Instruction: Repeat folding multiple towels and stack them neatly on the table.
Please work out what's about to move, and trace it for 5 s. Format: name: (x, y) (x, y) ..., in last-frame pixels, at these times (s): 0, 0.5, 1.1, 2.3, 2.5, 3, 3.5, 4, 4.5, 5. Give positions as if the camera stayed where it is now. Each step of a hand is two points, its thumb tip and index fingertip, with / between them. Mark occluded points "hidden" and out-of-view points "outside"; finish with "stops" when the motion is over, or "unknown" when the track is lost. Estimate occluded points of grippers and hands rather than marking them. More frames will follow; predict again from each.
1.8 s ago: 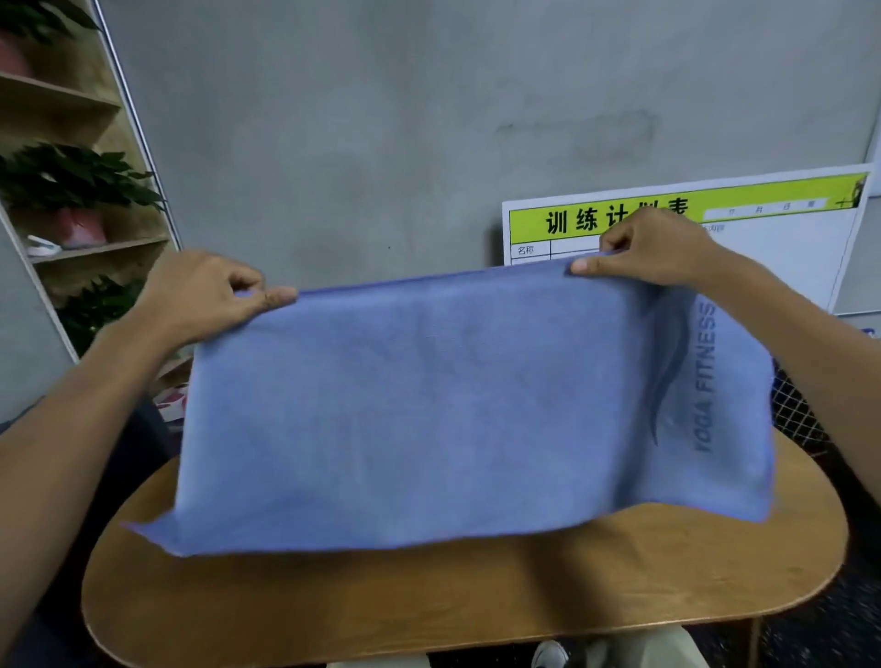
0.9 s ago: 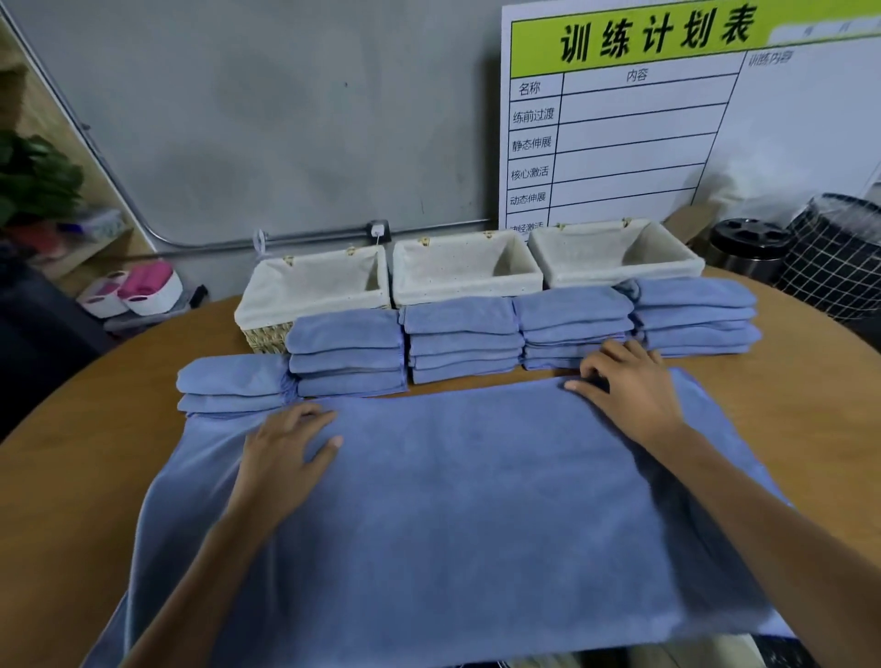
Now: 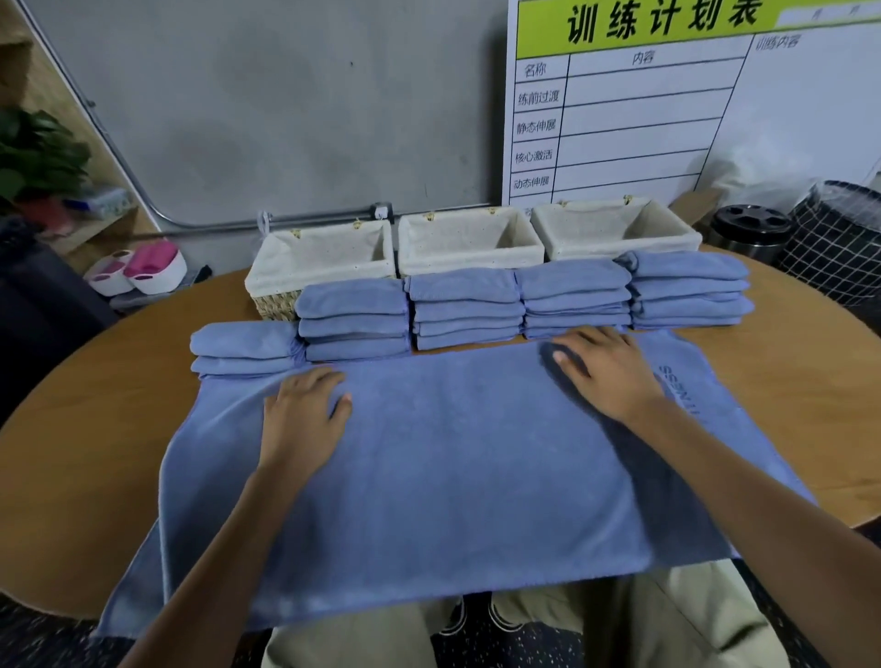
left hand: (346, 398)/(341, 385) (342, 371)/(343, 372) (337, 388)/(339, 378) (204, 425)/(227, 410) (157, 422)/(192, 414) (189, 472)/(218, 445) (299, 465)/(294, 414) (357, 372)/(357, 375) (359, 367)/(354, 367) (362, 407)/(357, 409)
right hand: (560, 354)/(563, 352) (534, 352)/(541, 346) (539, 350)/(548, 330) (542, 378)/(534, 357) (542, 379)/(535, 359) (543, 378)/(536, 360) (536, 374)/(534, 360) (525, 354)/(532, 351) (521, 340)/(531, 340) (531, 404)/(544, 402)

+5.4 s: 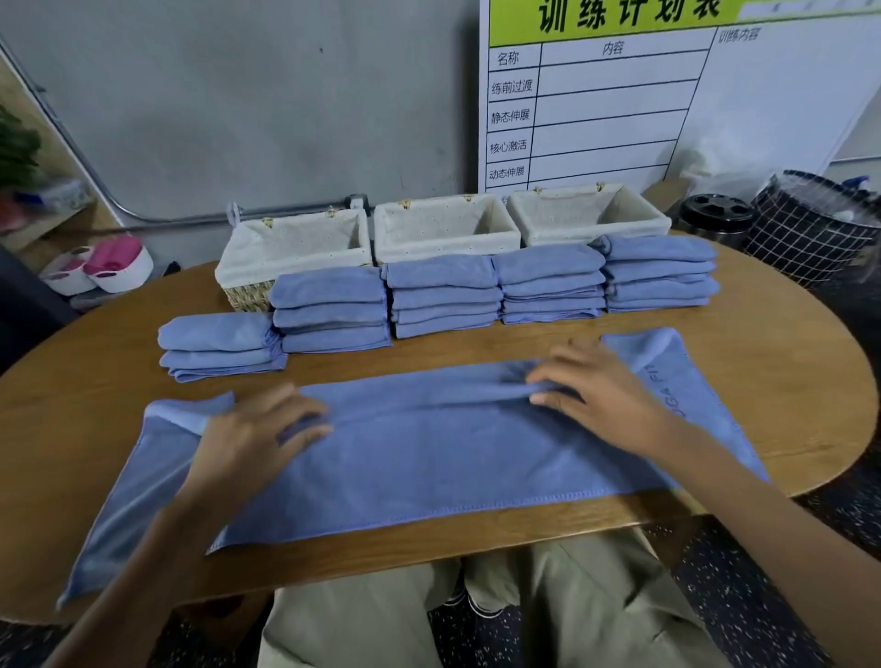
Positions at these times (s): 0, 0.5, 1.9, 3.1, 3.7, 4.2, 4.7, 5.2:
blue yoga fitness towel: (427, 441) (430, 449) (429, 432) (440, 427) stops
left hand: (325, 424)/(321, 411) (319, 464)/(325, 452) (285, 510)/(322, 486) (695, 409)/(695, 363) (674, 370)/(705, 361) (712, 442)/(705, 422) (710, 429)/(697, 435) (653, 441)/(659, 434)
right hand: (531, 392)/(530, 383) (558, 437)/(545, 428) (598, 457)/(586, 449) (764, 409)/(742, 416) (760, 401)/(743, 401) (733, 407)/(736, 397) (747, 380)/(739, 384) (723, 409)/(740, 395)

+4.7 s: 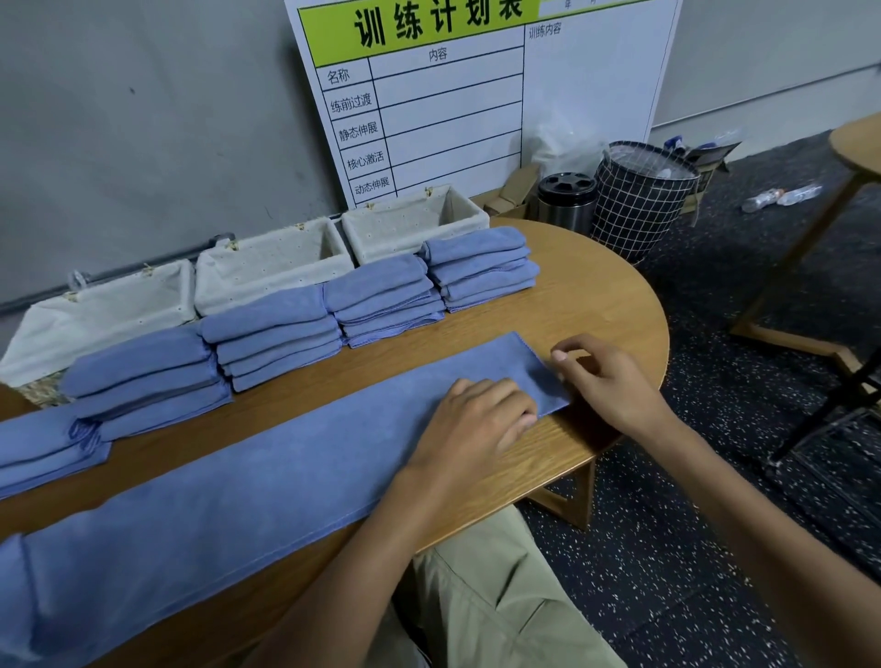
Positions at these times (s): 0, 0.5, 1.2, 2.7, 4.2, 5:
blue yoga fitness towel: (268, 489) (276, 482) (249, 502) (276, 490) (209, 526) (213, 525)
left hand: (528, 409)/(521, 417) (488, 433)/(493, 424) (423, 421)/(433, 393) outside outside outside
right hand: (554, 354)/(552, 358) (545, 384)/(556, 367) (492, 375)/(491, 365) outside/(43, 578) outside outside

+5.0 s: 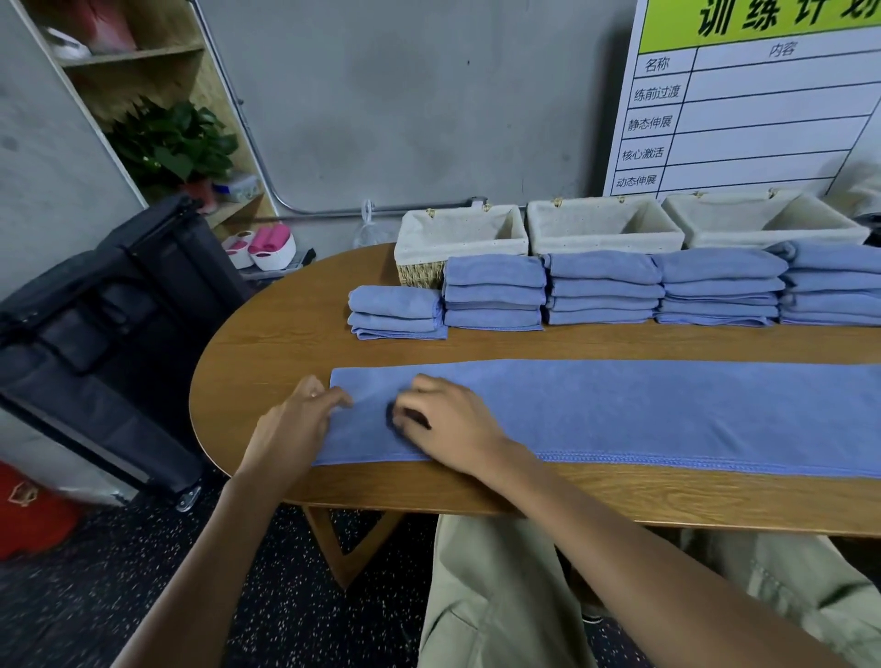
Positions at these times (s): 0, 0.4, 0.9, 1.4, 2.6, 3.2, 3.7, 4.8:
blue yoga fitness towel: (613, 412) (646, 405) (646, 405) (646, 405) (585, 398) (476, 400) (457, 406) (593, 406)
left hand: (321, 416)/(346, 407) (487, 400)/(466, 365) (633, 402)/(607, 359) (794, 372)/(771, 356) (628, 260)/(633, 300) (383, 284)/(375, 334) (479, 377)/(478, 358) (775, 429)/(792, 438)
right hand: (395, 414)/(397, 413) (536, 400)/(531, 373) (687, 388)/(666, 355) (870, 388)/(855, 377) (639, 342)/(637, 344) (363, 371)/(372, 387) (510, 360)/(506, 361) (710, 352)/(716, 356)

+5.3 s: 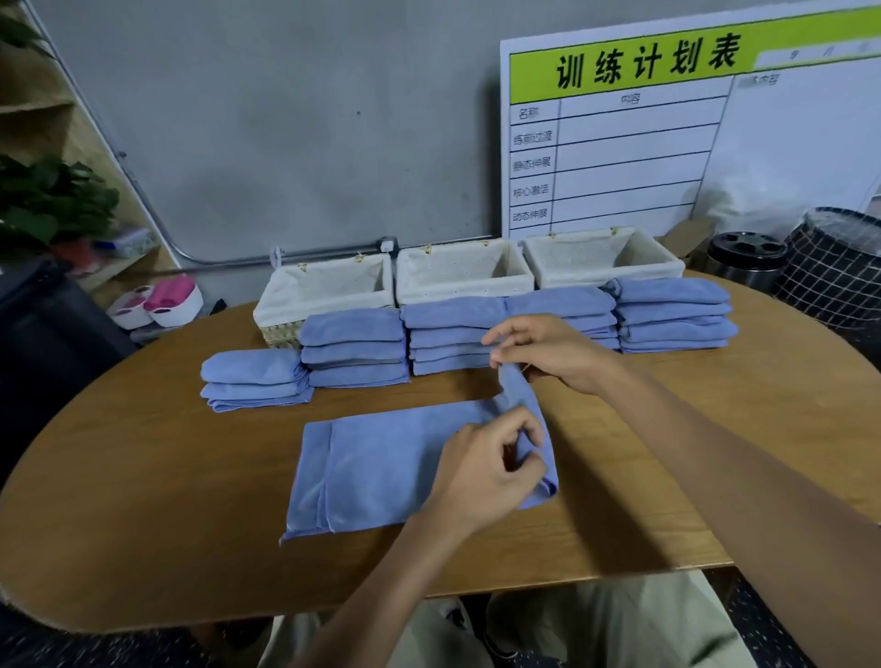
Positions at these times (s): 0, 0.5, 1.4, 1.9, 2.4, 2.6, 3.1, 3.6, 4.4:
blue yoga fitness towel: (420, 461) (362, 461) (440, 466) (448, 458) (458, 440) (449, 440) (411, 454) (300, 387) (245, 349)
left hand: (534, 454)/(536, 447) (299, 487)/(334, 467) (442, 540)/(430, 506) (405, 429)/(404, 419) (430, 394)/(404, 384) (405, 390)/(379, 394) (407, 435)/(403, 412) (296, 364)/(299, 342) (259, 337)/(246, 322)
right hand: (492, 353)/(485, 343) (297, 392)/(304, 382) (462, 479)/(455, 458) (481, 442)/(480, 434) (483, 413)/(486, 403) (485, 417)/(498, 416) (443, 417)/(448, 438) (347, 366)/(360, 352) (290, 332)/(292, 339)

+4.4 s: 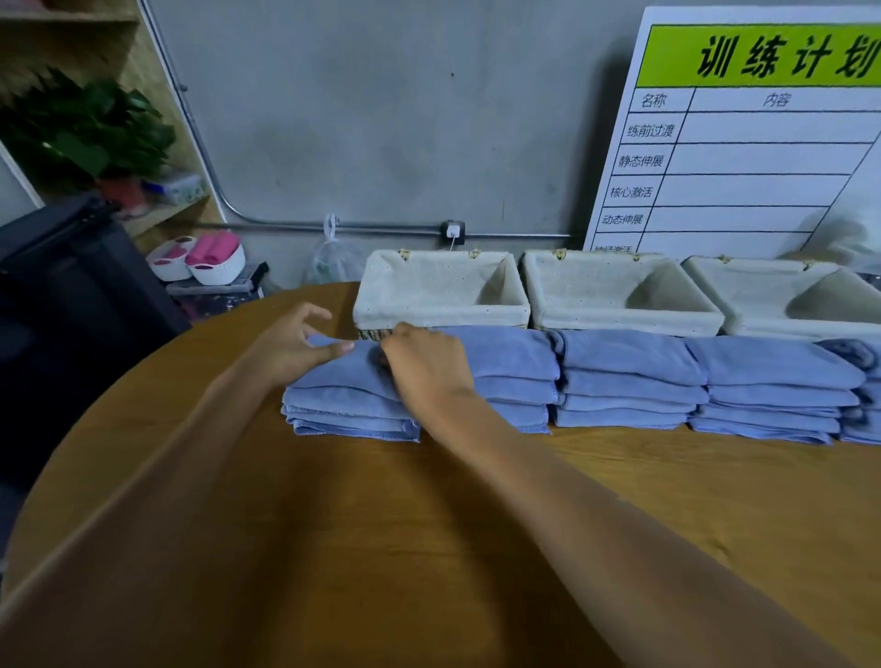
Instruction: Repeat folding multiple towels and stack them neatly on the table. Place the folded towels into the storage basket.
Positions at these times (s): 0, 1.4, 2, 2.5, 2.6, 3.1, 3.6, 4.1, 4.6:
wicker basket with white liner: (442, 292) (645, 210) (822, 571) outside outside (759, 643) (775, 655) (759, 648) (759, 648)
folded blue towel: (496, 353) (496, 353) (496, 353) (496, 353) (496, 353) (496, 353) (496, 353) (496, 353) (472, 352)
left hand: (354, 344)/(335, 320) (483, 159)/(493, 153) (665, 522)/(677, 488) (696, 664)/outside (685, 653)/outside (623, 619)/(604, 545) (624, 590)/(602, 607) (509, 375)/(498, 341) (498, 354)/(486, 337)
right hand: (401, 347)/(399, 354) outside/(875, 125) outside outside outside outside outside (699, 412)/(693, 399) (704, 417)/(674, 397)

